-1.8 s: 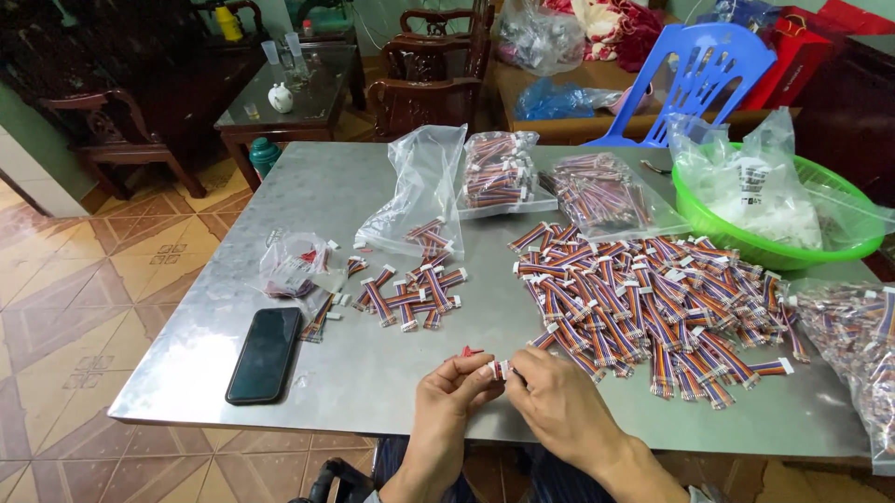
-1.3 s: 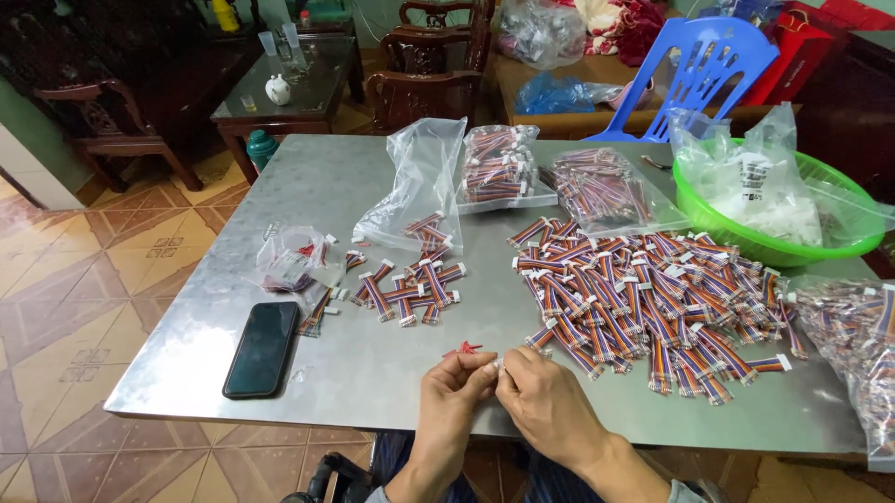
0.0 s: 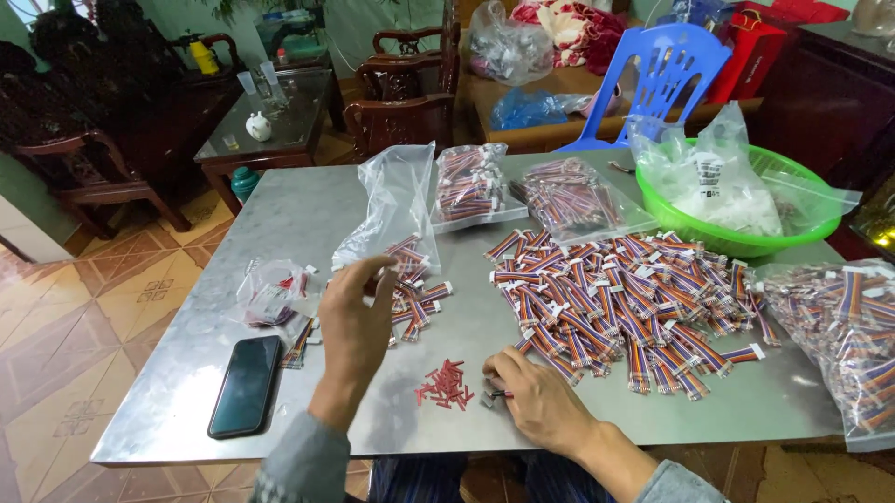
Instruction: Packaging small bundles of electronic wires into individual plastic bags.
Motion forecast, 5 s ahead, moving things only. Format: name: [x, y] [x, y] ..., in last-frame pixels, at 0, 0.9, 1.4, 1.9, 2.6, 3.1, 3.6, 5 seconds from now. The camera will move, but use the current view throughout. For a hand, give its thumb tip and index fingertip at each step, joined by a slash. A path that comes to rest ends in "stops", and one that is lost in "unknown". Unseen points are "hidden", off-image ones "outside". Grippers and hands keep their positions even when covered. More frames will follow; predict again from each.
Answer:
black and red wire tool with white connector: [495, 395] [487, 398] [496, 392] [497, 387] [480, 394] hidden hidden [487, 361]
multicolored ribbon cable: hidden [381, 321] [381, 321] [381, 321] [381, 321] [381, 321] [381, 321] [417, 359]
left hand: [392, 274]/[396, 264] [456, 375]/[458, 363] [464, 379]/[473, 366] [464, 379]/[469, 372] [463, 382]/[469, 371] [472, 382]/[473, 375] [458, 376]/[460, 370] [397, 341]/[404, 321]
right hand: [510, 387]/[490, 376] [474, 382]/[461, 362] [477, 388]/[460, 367] [480, 388]/[465, 381] [467, 408]/[459, 375] [482, 384]/[500, 402] [495, 389]/[496, 379] [489, 354]/[472, 357]

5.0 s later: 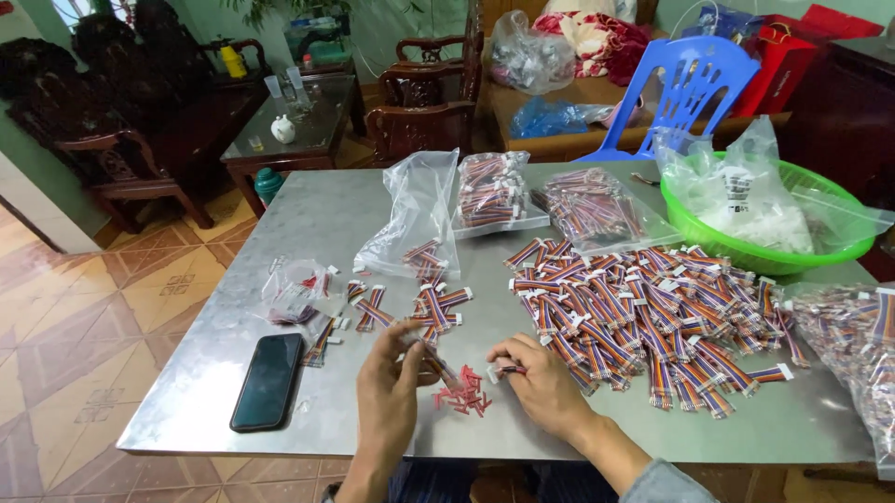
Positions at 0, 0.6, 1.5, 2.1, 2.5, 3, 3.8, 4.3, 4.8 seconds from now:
black and red wire tool with white connector: [505, 369] [537, 394] [524, 389] [511, 387] [504, 388] [495, 388] [510, 390] [512, 387] [525, 385]
multicolored ribbon cable: [436, 363] [498, 359] [503, 385] [500, 383] hidden hidden hidden hidden hidden
left hand: [418, 344]/[424, 325] [464, 374]/[468, 358] [490, 385]/[491, 376] [495, 386]/[494, 381] [428, 355]/[399, 317] [397, 342]/[397, 340] [389, 310]/[388, 306] [420, 332]/[421, 327] [439, 368]/[440, 354]
right hand: [506, 362]/[490, 364] [521, 387]/[503, 366] [509, 385]/[526, 403] [507, 391]/[519, 400] [560, 314]/[583, 265] [506, 394]/[478, 391] [514, 395]/[490, 388] [524, 382]/[490, 367] [519, 375]/[499, 365]

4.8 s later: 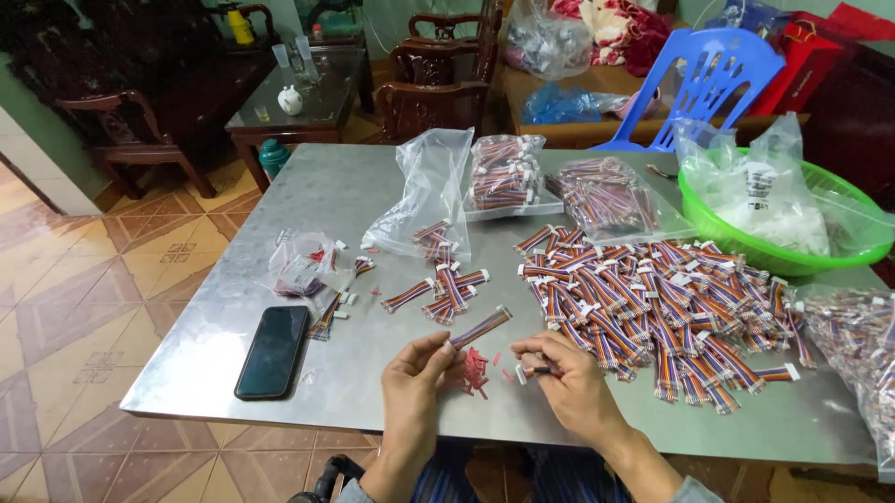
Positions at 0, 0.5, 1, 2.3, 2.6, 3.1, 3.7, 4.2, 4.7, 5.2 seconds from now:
black and red wire tool with white connector: [534, 370] [512, 387] [516, 366] [526, 372] [526, 380] [529, 380] [531, 378] [522, 390] [537, 381] [528, 381]
multicolored ribbon cable: [480, 328] [496, 362] [498, 365] [509, 372] [506, 375] [500, 377] [502, 375] [504, 379] [511, 372] [510, 374]
left hand: [449, 348]/[449, 335] [480, 361]/[484, 345] [486, 363]/[485, 354] [494, 370]/[499, 359] [491, 370]/[496, 358] [489, 362]/[484, 392] [490, 361]/[481, 387] [498, 357]/[495, 391] [504, 373]/[511, 365] [504, 376]/[510, 370]
right hand: [529, 360]/[509, 349] [508, 367]/[495, 349] [495, 396]/[498, 359] [512, 388]/[520, 355] [519, 387]/[517, 368] [505, 390]/[526, 411] [508, 388]/[535, 409] [520, 393]/[510, 377] [526, 376]/[542, 396] [517, 385]/[530, 400]

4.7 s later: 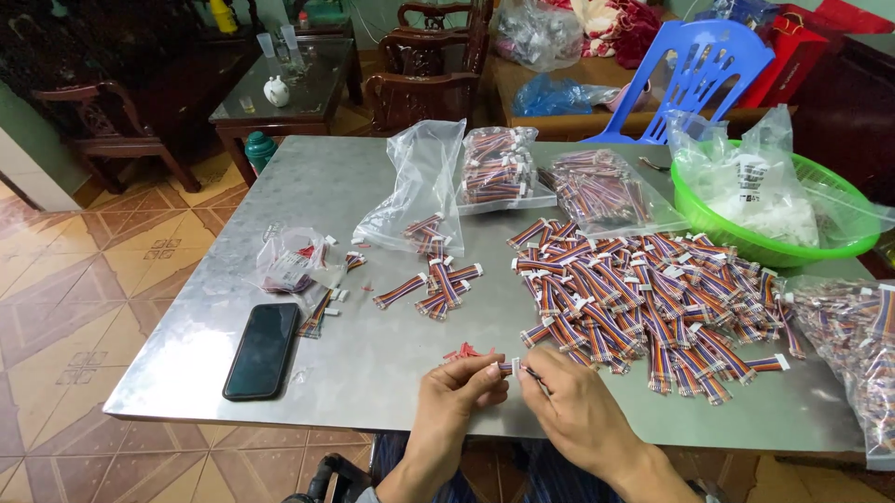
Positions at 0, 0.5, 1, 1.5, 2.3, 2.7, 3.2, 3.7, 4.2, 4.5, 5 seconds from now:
black and red wire tool with white connector: [533, 376] [524, 375] [516, 374] [509, 374] [537, 367] [524, 395] [500, 390] [514, 366] [527, 345] [534, 332] [535, 381]
multicolored ribbon cable: [400, 291] [400, 291] [400, 291] [413, 297] [473, 332] [505, 364] [505, 376] [508, 369] [501, 366] hidden hidden
left hand: [499, 368]/[506, 360] [499, 371]/[505, 365] [410, 303]/[412, 271] [403, 301]/[402, 273] [431, 328]/[434, 322] [481, 365]/[484, 350] [491, 370]/[497, 363] [495, 372]/[495, 363] [491, 368]/[493, 359] [498, 362]/[501, 349] [465, 326]/[468, 291]
right hand: [521, 371]/[538, 391] [512, 379]/[525, 395] [614, 311]/[634, 273] [509, 377]/[507, 374] [530, 357]/[517, 344] [512, 373]/[508, 349] [501, 394]/[474, 354] [507, 377]/[522, 392] [502, 376]/[514, 390] [543, 346]/[546, 345] [514, 390]/[524, 372]

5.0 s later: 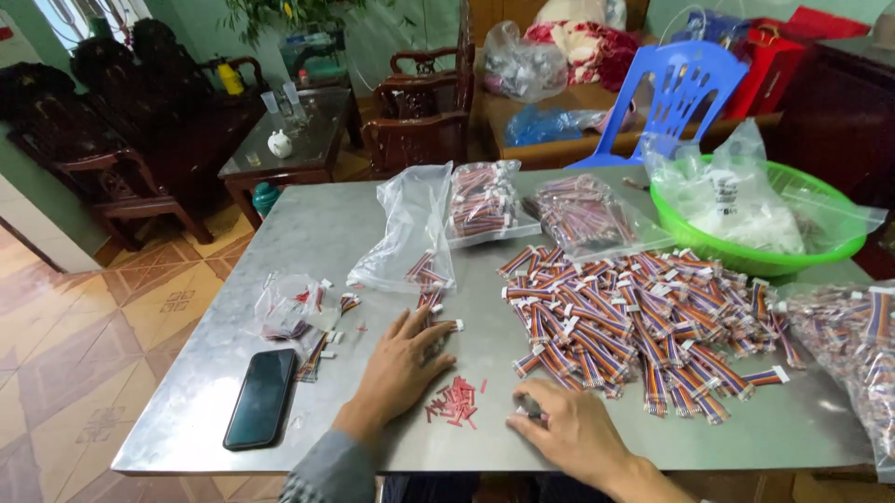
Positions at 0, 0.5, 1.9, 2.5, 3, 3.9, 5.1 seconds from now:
black and red wire tool with white connector: [529, 411] [542, 406] [529, 406] [502, 429] [512, 407] [547, 355] [517, 399]
multicolored ribbon cable: hidden hidden [474, 381] [486, 403] [489, 402] hidden hidden
left hand: [456, 359]/[457, 324] [433, 343]/[439, 343] [442, 392]/[440, 377] [475, 402]/[478, 391] [479, 402]/[480, 392] [412, 373]/[436, 339] [442, 386]/[442, 372]
right hand: [508, 421]/[517, 402] [514, 431]/[518, 383] [512, 398]/[505, 366] [488, 409]/[479, 392] [498, 404]/[517, 422] [565, 361]/[551, 360] [506, 395]/[494, 380]

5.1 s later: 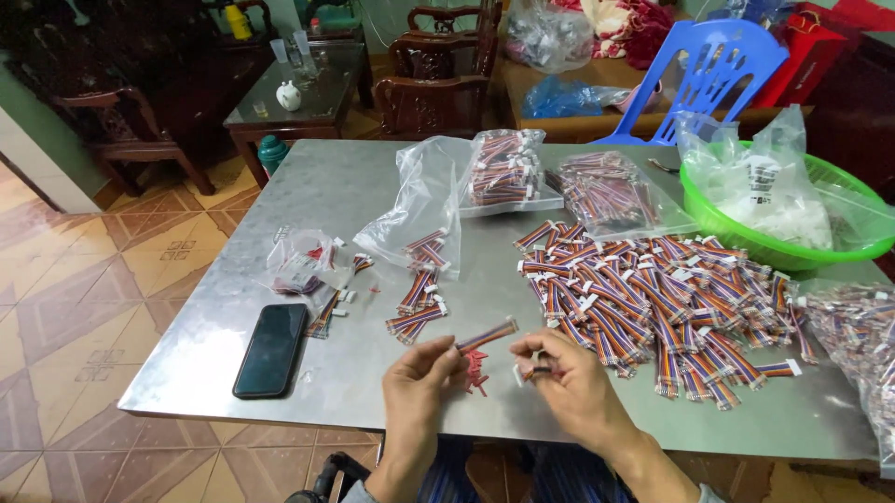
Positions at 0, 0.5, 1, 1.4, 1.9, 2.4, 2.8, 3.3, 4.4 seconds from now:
black and red wire tool with white connector: [531, 370] [515, 388] [525, 372] [515, 367] [504, 362] [494, 358] [493, 358] [526, 385] hidden
multicolored ribbon cable: [485, 337] [499, 366] [500, 366] [499, 364] hidden hidden hidden hidden hidden
multicolored ribbon cable: hidden hidden hidden hidden hidden hidden hidden [487, 344] [501, 371]
left hand: [456, 352]/[455, 339] [487, 365]/[488, 355] [488, 366]/[491, 355] [495, 369]/[495, 362] [457, 342]/[458, 316] [441, 323]/[438, 314] [419, 296]/[422, 289] [457, 355]/[458, 342] [495, 373]/[495, 365]
right hand: [520, 366]/[509, 350] [501, 373]/[492, 356] [513, 367]/[527, 388] [504, 372]/[517, 388] [555, 329]/[561, 334] [487, 364]/[481, 353] [493, 357]/[498, 349] [510, 371]/[502, 339] [505, 377]/[521, 392]

